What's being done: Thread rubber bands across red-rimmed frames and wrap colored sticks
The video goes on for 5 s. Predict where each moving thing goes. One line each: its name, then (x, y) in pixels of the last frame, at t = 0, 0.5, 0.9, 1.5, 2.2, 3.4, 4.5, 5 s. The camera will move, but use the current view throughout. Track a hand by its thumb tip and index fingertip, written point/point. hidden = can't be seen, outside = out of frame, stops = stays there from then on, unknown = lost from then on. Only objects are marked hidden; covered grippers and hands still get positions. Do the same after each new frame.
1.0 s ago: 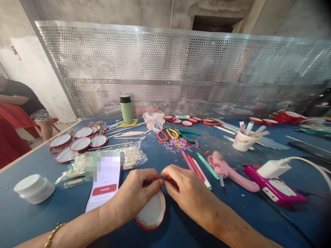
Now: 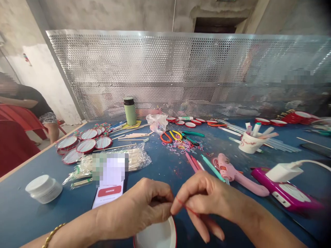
red-rimmed round lid with white inside: (155, 234) (165, 196) (163, 199) (164, 201) (154, 175) (154, 171) (161, 178) (167, 173)
red rubber band: (173, 205) (185, 174) (175, 191) (166, 196) (151, 165) (152, 171) (160, 179) (167, 172)
left hand: (175, 209)/(167, 218) (162, 182)/(165, 173) (158, 185)/(159, 189) (156, 186)/(165, 185) (149, 163)/(152, 163) (152, 158)/(152, 156) (158, 166)/(157, 165) (179, 190)/(178, 184)
right hand: (182, 205)/(171, 214) (180, 179)/(172, 167) (166, 205)/(164, 186) (160, 208)/(166, 198) (169, 178)/(165, 183) (158, 189)/(150, 180) (167, 169)/(164, 181) (170, 166)/(170, 175)

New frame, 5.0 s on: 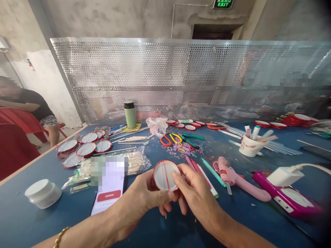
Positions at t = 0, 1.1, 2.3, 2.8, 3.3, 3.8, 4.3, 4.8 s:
red-rimmed round lid with white inside: (167, 177) (165, 181) (164, 194) (165, 196) stops
red rubber band: (167, 176) (165, 179) (164, 194) stops
left hand: (179, 194)/(178, 188) (174, 202)/(177, 199) (155, 190)/(163, 187) (159, 188)/(162, 191) (158, 187)/(164, 188) (159, 188)/(163, 192) (160, 188)/(163, 184) (157, 187)/(162, 178)
right hand: (170, 170)/(170, 180) (169, 174)/(170, 185) (186, 143)/(185, 147) (185, 142)/(184, 144) (187, 145)/(183, 147) (188, 140)/(185, 143) (184, 150)/(183, 152) (187, 144)/(185, 147)

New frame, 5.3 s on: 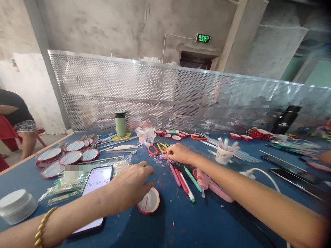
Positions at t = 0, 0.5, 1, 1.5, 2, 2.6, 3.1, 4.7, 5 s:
yellow rubber band: (167, 153) (168, 146) (171, 147) (174, 147) (171, 146) (170, 149) (169, 152) hidden (189, 161)
left hand: (151, 181)/(154, 177) (166, 149)/(168, 151) (171, 148)/(172, 151) (172, 148)/(172, 150) (171, 149)/(170, 149) (169, 148)/(170, 150) (166, 155)/(168, 157) (147, 189)/(143, 175) (160, 226)/(152, 184)
right hand: (170, 156)/(168, 158) (171, 148)/(172, 149) (169, 147)/(173, 148) (174, 148)/(176, 149) (176, 148)/(177, 149) (170, 147)/(171, 149) (172, 151)/(173, 153) unknown

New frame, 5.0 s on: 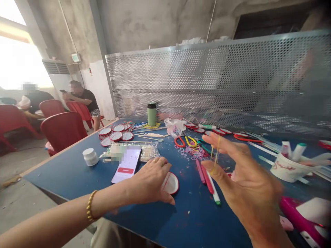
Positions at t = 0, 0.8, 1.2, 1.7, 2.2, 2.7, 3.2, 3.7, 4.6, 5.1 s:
red-rimmed round lid with white inside: (169, 183) (165, 178) (168, 182) (169, 184) (169, 184) (169, 185) (168, 183) (169, 184) (168, 184) (164, 174)
red rubber band: (167, 183) (167, 183) (167, 183) (167, 184) (167, 185) hidden hidden hidden hidden (164, 177)
yellow rubber band: (215, 156) (180, 171) (177, 181) (174, 184) (177, 187) (177, 187) (175, 186) (174, 185) (173, 187) (174, 169)
left hand: (175, 209)/(173, 171) (166, 192)/(169, 171) (165, 192)/(175, 168) (165, 192)/(174, 166) (164, 194)/(178, 169) (165, 195)/(178, 178) (165, 191)/(175, 173) (167, 195)/(174, 168) (165, 192)/(177, 174) (162, 180)/(171, 163)
right hand: (204, 159)/(212, 134) (173, 175)/(176, 158) (169, 183)/(171, 169) (168, 185)/(167, 179) (167, 185)/(166, 174) (169, 187)/(168, 177) (167, 185)/(167, 171) (165, 187)/(168, 170) (168, 187)/(168, 172) (173, 175)/(169, 161)

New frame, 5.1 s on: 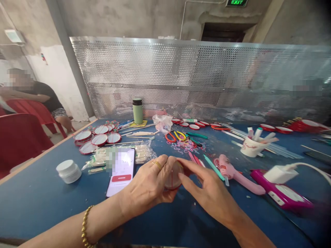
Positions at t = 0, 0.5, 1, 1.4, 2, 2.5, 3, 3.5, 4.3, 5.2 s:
red-rimmed round lid with white inside: (172, 174) (178, 178) (176, 178) (173, 177) (175, 177) (178, 177) (180, 181) (187, 191) (185, 197) (187, 216)
red rubber band: (172, 177) (177, 181) (174, 179) (172, 177) (173, 177) (176, 177) (179, 182) (184, 191) (182, 196) (182, 214)
yellow rubber band: (180, 167) (183, 168) (185, 169) (180, 167) (182, 175) (182, 175) (185, 181) (192, 191) (189, 199) (191, 219)
left hand: (170, 181)/(180, 162) (180, 191)/(185, 165) (174, 189)/(179, 160) (174, 187)/(176, 159) (183, 190)/(174, 156) (185, 197)/(175, 157) (190, 205)/(182, 163) (195, 235)/(190, 170) (178, 182)/(172, 196) (183, 198)/(174, 210)
right hand: (181, 173)/(173, 159) (185, 172)/(180, 163) (186, 177)/(179, 167) (183, 177)/(177, 166) (191, 185)/(192, 161) (198, 192)/(192, 166) (197, 197)/(196, 167) (195, 192)/(187, 176) (196, 179)/(181, 179) (195, 189)/(195, 197)

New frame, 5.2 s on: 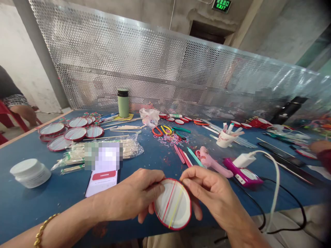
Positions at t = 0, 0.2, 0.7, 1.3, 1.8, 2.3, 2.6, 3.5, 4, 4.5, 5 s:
red-rimmed round lid with white inside: (173, 204) (174, 205) (166, 170) (171, 173) (170, 174) (169, 174) (169, 174) (170, 175) (171, 175) (169, 179) (166, 171)
red rubber band: (169, 203) (170, 204) (167, 171) hidden hidden hidden hidden hidden hidden (168, 179) (164, 171)
yellow rubber band: (176, 206) (177, 207) (173, 164) (178, 173) (179, 177) (179, 177) (179, 178) (178, 177) (178, 177) (174, 177) (172, 171)
left hand: (170, 187)/(161, 200) (170, 188)/(162, 201) (158, 171)/(154, 179) (157, 177)/(163, 184) (161, 184)/(166, 180) (160, 184)/(164, 182) (161, 184)/(166, 180) (157, 182)/(165, 189) (157, 182)/(163, 189) (159, 178)/(155, 186) (162, 170)/(158, 176)
right hand: (181, 178)/(180, 185) (183, 176)/(182, 182) (177, 169)/(172, 174) (181, 179)/(178, 184) (183, 184)/(178, 189) (184, 183)/(178, 188) (182, 186)/(178, 193) (179, 186)/(176, 192) (180, 185)/(177, 192) (180, 186)/(175, 186) (184, 191)/(178, 187)

